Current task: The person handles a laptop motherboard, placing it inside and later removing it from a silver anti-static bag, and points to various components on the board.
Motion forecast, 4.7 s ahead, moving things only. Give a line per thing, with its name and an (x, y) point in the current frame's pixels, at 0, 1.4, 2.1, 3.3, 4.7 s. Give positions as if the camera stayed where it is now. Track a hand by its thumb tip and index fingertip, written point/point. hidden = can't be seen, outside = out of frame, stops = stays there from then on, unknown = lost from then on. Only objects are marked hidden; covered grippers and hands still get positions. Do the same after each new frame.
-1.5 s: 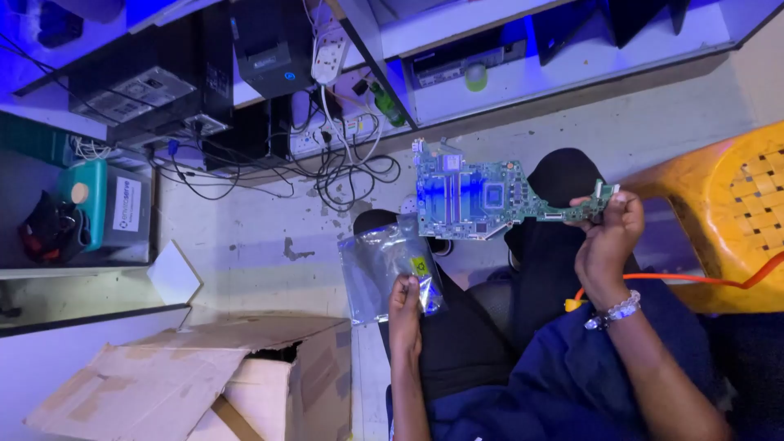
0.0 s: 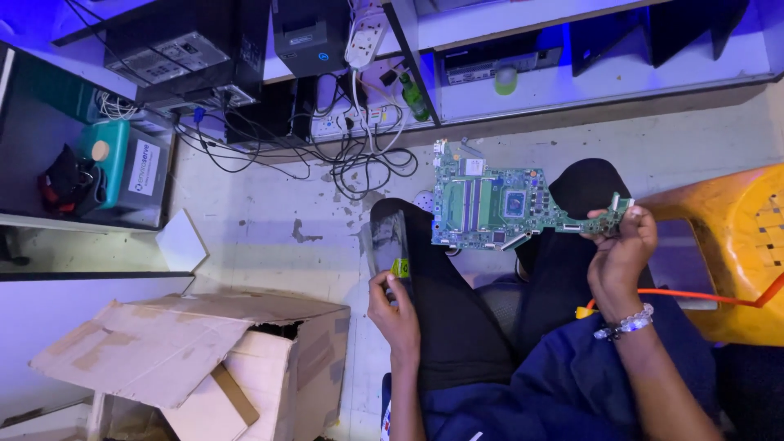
green laptop motherboard: (508, 206) (507, 213) (503, 211) (501, 219) (496, 249)
silver anti-static bag: (388, 251) (385, 264) (387, 267) (391, 259) (400, 263)
left hand: (393, 279)/(394, 276) (374, 286)/(380, 277) (415, 282)/(412, 272) (412, 281)/(394, 272) (418, 282)/(416, 280)
right hand: (636, 208)/(627, 208) (636, 210)/(629, 212) (632, 206)/(625, 208) (635, 205)/(627, 209) (610, 203)/(599, 203)

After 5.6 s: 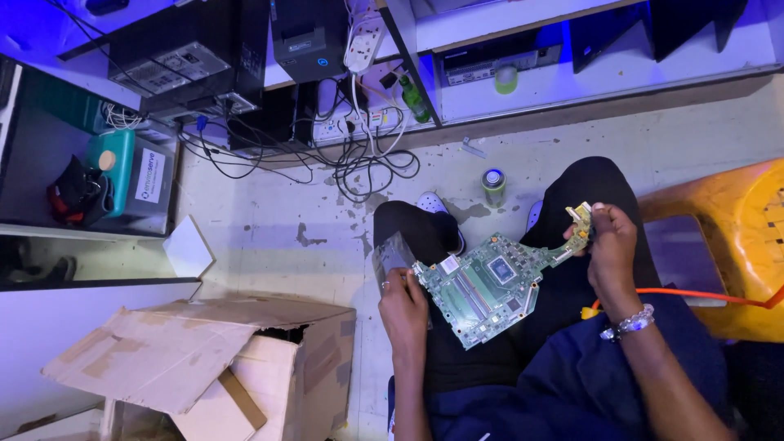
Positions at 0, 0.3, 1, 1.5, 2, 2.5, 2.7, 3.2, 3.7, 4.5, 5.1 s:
green laptop motherboard: (497, 277) (499, 274) (506, 273) (511, 265) (511, 273) (514, 265) (514, 265) (512, 267) (507, 263) (499, 250) (481, 247)
silver anti-static bag: (396, 263) (398, 258) (401, 274) (403, 269) (398, 275) (403, 276) (405, 280) (410, 286) (408, 283) (398, 245) (399, 248)
left hand: (409, 277)/(407, 277) (410, 272)/(407, 276) (437, 286)/(430, 276) (429, 284)/(424, 276) (429, 283)/(426, 274) (440, 301)/(439, 273) (444, 304)/(442, 276) (455, 293)/(452, 280) (454, 291)/(452, 281) (420, 298)/(416, 286) (427, 300)/(422, 294)
right hand: (598, 209)/(587, 207) (599, 207)/(586, 207) (611, 202)/(598, 209) (629, 200)/(613, 204) (619, 202)/(606, 205) (627, 202)/(614, 206) (624, 203)/(610, 206) (621, 200)/(606, 203) (618, 201)/(602, 208) (619, 205)/(604, 207) (595, 212)/(582, 213)

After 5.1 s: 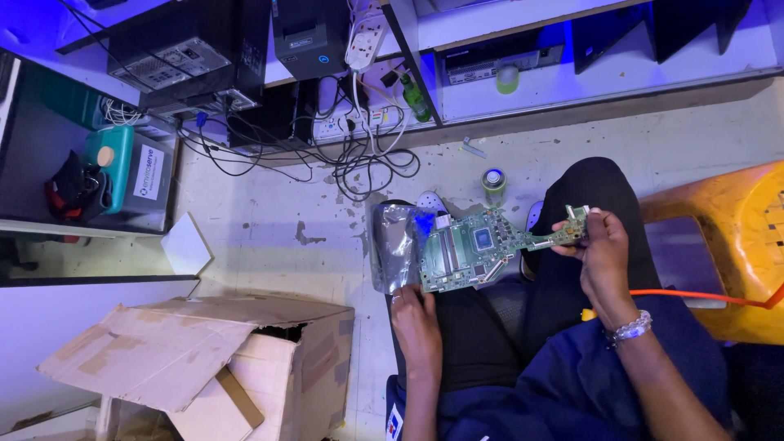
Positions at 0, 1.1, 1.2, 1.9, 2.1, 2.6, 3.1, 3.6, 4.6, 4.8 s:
green laptop motherboard: (481, 245) (487, 233) (487, 231) (483, 226) (483, 230) (481, 238) (484, 236) (481, 242) stops
silver anti-static bag: (399, 245) (405, 220) (405, 220) (396, 210) (401, 213) (403, 224) (402, 226) (404, 227) (401, 232) (399, 232)
left hand: (427, 298)/(422, 291) (425, 302)/(422, 299) (424, 291)/(421, 290) (420, 244)/(405, 234) (415, 253)/(406, 241) (413, 265)/(410, 258) (413, 272)/(416, 267) (412, 270)/(415, 264) (414, 283)/(413, 280) (412, 286)/(412, 284)

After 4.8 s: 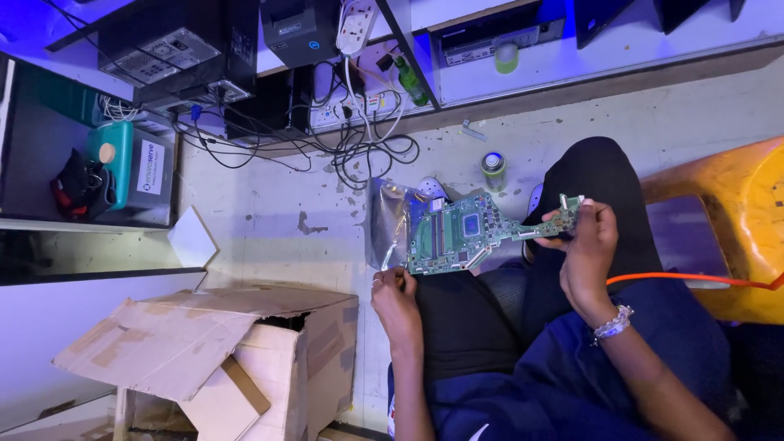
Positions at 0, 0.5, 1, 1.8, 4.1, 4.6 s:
green laptop motherboard: (468, 230) (466, 232) (465, 232) (468, 220) (636, 130) (552, 193)
silver anti-static bag: (391, 222) (393, 221) (392, 221) (399, 203) (439, 100) (463, 105)
left hand: (406, 275)/(405, 274) (409, 275)/(407, 272) (408, 277)/(408, 270) (401, 274)/(406, 274) (438, 99)/(433, 100) (433, 115)/(427, 112)
right hand: (591, 200)/(580, 206) (588, 207)/(577, 211) (586, 209)/(578, 211) (576, 214)/(572, 213) (730, 249)/(779, 235) (638, 209)/(646, 189)

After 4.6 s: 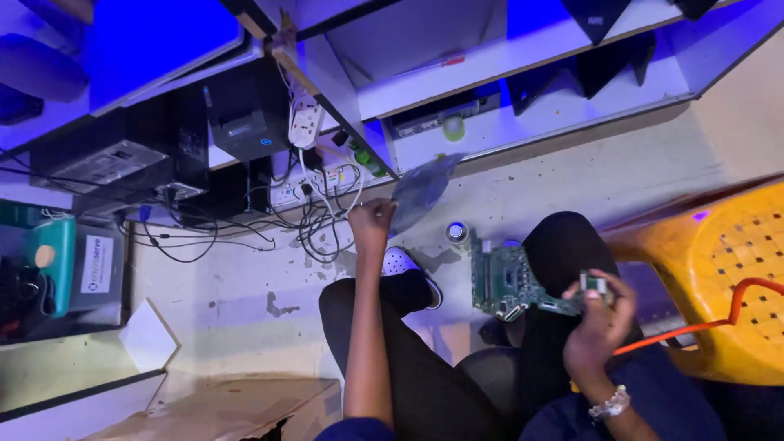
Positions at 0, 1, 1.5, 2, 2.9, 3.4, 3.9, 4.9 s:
green laptop motherboard: (512, 282) (494, 275) (486, 272) (486, 271) (498, 264) (490, 268) (475, 291) (468, 300)
silver anti-static bag: (423, 191) (490, 251) (456, 241) (451, 242) (459, 246) (452, 269) (446, 296) (436, 295)
left hand: (394, 207)/(388, 204) (482, 291)/(473, 269) (474, 256)/(466, 254) (459, 257)/(457, 258) (447, 269)/(465, 262) (466, 289)/(460, 285) (479, 322)/(470, 327) (479, 313)/(472, 320)
right hand: (592, 295)/(595, 276) (494, 248)/(497, 238) (474, 272)/(468, 257) (470, 272)/(465, 257) (481, 258)/(479, 252) (476, 263)/(473, 257) (462, 293)/(455, 286) (459, 310)/(455, 296)

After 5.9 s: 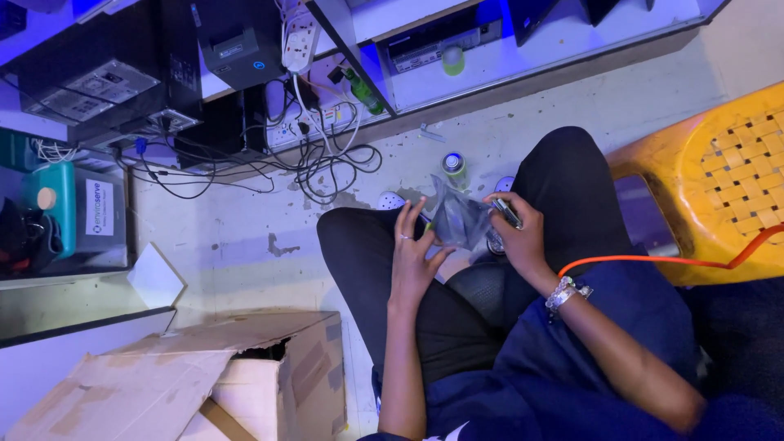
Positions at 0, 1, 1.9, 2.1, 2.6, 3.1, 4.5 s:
green laptop motherboard: (505, 214) (488, 218) (509, 188) (479, 209) (465, 238) (454, 247) (432, 270)
silver anti-static bag: (457, 220) (450, 221) (438, 223) (435, 226) (429, 220) (436, 230) (414, 229)
left hand: (453, 247)/(436, 243) (442, 237)/(438, 228) (435, 239)/(431, 224) (438, 239)/(432, 223) (443, 247)/(433, 223) (426, 233)/(425, 225) (387, 227)/(382, 219)
right hand: (493, 217)/(486, 203) (476, 216)/(470, 201) (696, 225)/(642, 219) (645, 228)/(593, 230) (584, 239)/(534, 244) (554, 265)/(512, 264) (483, 358)/(461, 345)

